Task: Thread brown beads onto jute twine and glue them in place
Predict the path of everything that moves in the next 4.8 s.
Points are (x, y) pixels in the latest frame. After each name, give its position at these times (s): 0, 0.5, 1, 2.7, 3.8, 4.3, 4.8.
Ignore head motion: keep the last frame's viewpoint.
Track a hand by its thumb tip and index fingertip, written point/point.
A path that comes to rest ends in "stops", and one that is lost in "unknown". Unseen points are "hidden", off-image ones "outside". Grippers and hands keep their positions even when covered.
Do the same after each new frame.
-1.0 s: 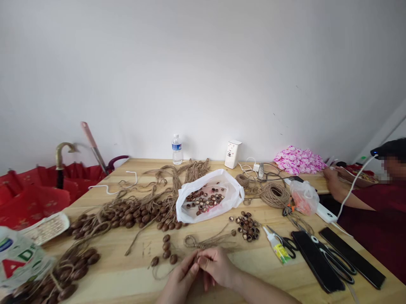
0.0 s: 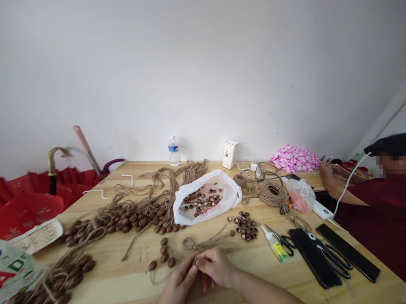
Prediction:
left hand: (199, 265)/(203, 253) (200, 264)/(205, 253) (200, 264)/(204, 253) (194, 255)/(206, 252) (193, 254)/(198, 262) stops
right hand: (194, 260)/(198, 273) (194, 260)/(197, 276) (194, 260)/(198, 275) (201, 250)/(200, 272) (199, 253)/(202, 270) (198, 256)/(202, 272) (197, 257)/(203, 272)

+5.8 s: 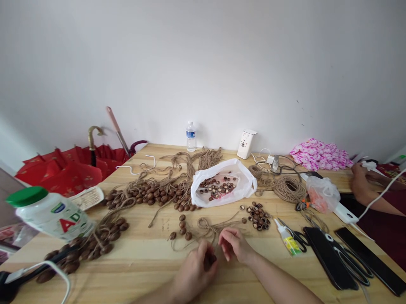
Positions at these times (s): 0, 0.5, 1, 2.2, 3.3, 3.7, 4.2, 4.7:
knotted jute twine bundle with brown beads: (207, 229) (208, 228) (209, 228) (210, 221) (212, 220) stops
left hand: (215, 260)/(214, 256) (213, 256)/(210, 246) (211, 265)/(214, 251) (195, 242)/(195, 236) (196, 244)/(207, 231) (218, 268)/(229, 247) (213, 250)/(217, 256) (213, 261)/(218, 268)
right hand: (222, 231)/(221, 244) (223, 224)/(219, 234) (221, 227)/(216, 226) (220, 218)/(212, 209) (224, 213)/(220, 215) (225, 235)/(218, 236) (228, 231)/(223, 232) (224, 257)/(228, 264)

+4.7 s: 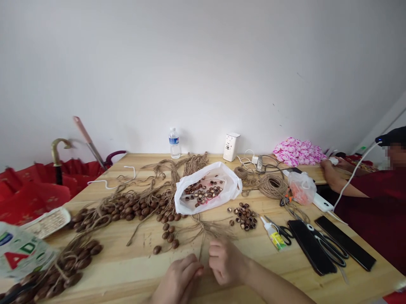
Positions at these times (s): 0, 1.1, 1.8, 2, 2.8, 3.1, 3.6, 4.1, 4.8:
white glue bottle with yellow-green label: (274, 235) (274, 235) (274, 235) (274, 235) (274, 235) (274, 235) (274, 235) (270, 232) (256, 221)
brown half-shell bead: hidden hidden hidden (246, 205) (203, 259) (203, 258) (200, 250) (200, 250) (202, 254)
left hand: (199, 270)/(205, 277) (198, 262)/(198, 272) (198, 261)/(196, 272) (198, 262)/(199, 271) (202, 258)/(204, 253) (200, 258)/(201, 250) (198, 254)/(201, 242) (197, 254)/(199, 244) (199, 257)/(202, 247)
right hand: (212, 264)/(216, 271) (245, 222)/(241, 220) (245, 211)/(239, 209) (248, 206)/(242, 202) (205, 261)/(196, 251) (205, 260)/(198, 253) (219, 251)/(221, 254) (254, 228)/(252, 224) (265, 226)/(262, 213)

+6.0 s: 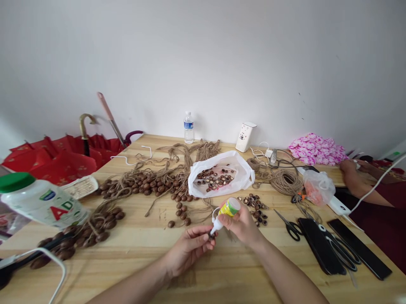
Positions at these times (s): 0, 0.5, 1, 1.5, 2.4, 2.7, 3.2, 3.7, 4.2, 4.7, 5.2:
white glue bottle with yellow-green label: (226, 214) (228, 210) (227, 210) (228, 211) (230, 212) (230, 213) (230, 215) (228, 217) (225, 220) stops
right hand: (219, 216)/(222, 209) (223, 208)/(226, 207) (222, 208)/(226, 209) (223, 209)/(226, 209) (222, 215)/(226, 210) (222, 216)/(226, 210) (222, 222)/(224, 212) (221, 225)/(222, 212) (218, 232)/(219, 216) (221, 238)/(219, 220) (220, 235)/(220, 217)

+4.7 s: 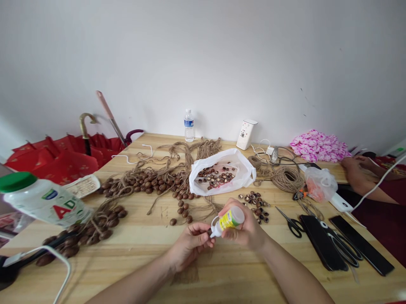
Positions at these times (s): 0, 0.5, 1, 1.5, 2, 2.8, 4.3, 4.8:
right hand: (223, 236)/(221, 218) (221, 232)/(222, 214) (222, 237)/(221, 217) (223, 242)/(222, 220) (223, 238)/(222, 216) (227, 241)/(225, 218) (226, 254)/(223, 225) (228, 238)/(225, 216)

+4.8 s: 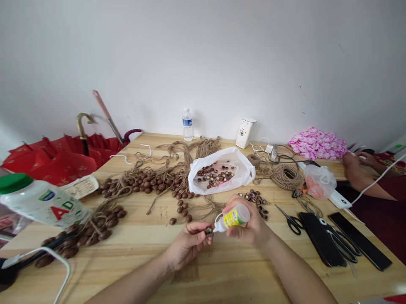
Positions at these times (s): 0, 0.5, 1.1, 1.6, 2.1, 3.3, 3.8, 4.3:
white glue bottle with yellow-green label: (233, 218) (242, 207) (299, 213) (289, 227) (291, 230) stops
brown half-shell bead: (209, 231) (209, 233) (211, 231) (190, 204) (202, 217) (209, 224) (211, 225) (211, 227)
left hand: (205, 235)/(208, 226) (206, 236)/(208, 227) (207, 233)/(209, 226) (188, 206)/(191, 201) (199, 219)/(204, 212) (208, 222)/(212, 221) (209, 224)/(212, 222) (210, 225)/(213, 225)
right hand: (227, 237)/(225, 215) (238, 219)/(237, 202) (291, 208)/(299, 209) (283, 223)/(289, 222) (213, 236)/(211, 238) (218, 218)/(217, 220) (215, 222)/(217, 224) (215, 223)/(216, 225)

